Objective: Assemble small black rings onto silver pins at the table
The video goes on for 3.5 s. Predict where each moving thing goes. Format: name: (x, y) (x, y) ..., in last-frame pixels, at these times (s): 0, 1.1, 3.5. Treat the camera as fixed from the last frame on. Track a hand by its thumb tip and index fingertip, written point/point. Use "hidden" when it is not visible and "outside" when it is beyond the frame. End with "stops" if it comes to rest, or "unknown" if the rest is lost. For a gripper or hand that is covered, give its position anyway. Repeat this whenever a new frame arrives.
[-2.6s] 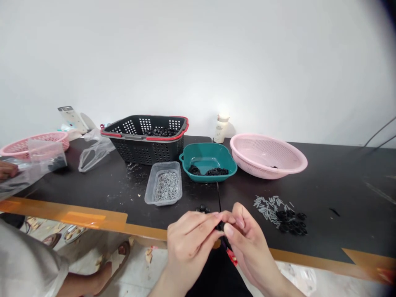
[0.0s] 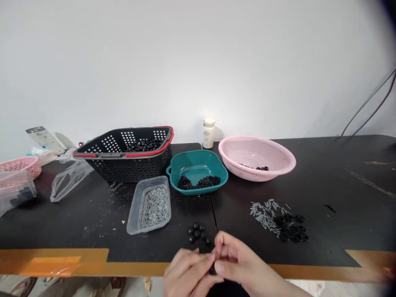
small black ring assembly: (213, 269) (216, 250) hidden
right hand: (217, 270)/(221, 260) (218, 244)/(216, 259) (153, 104)/(152, 109)

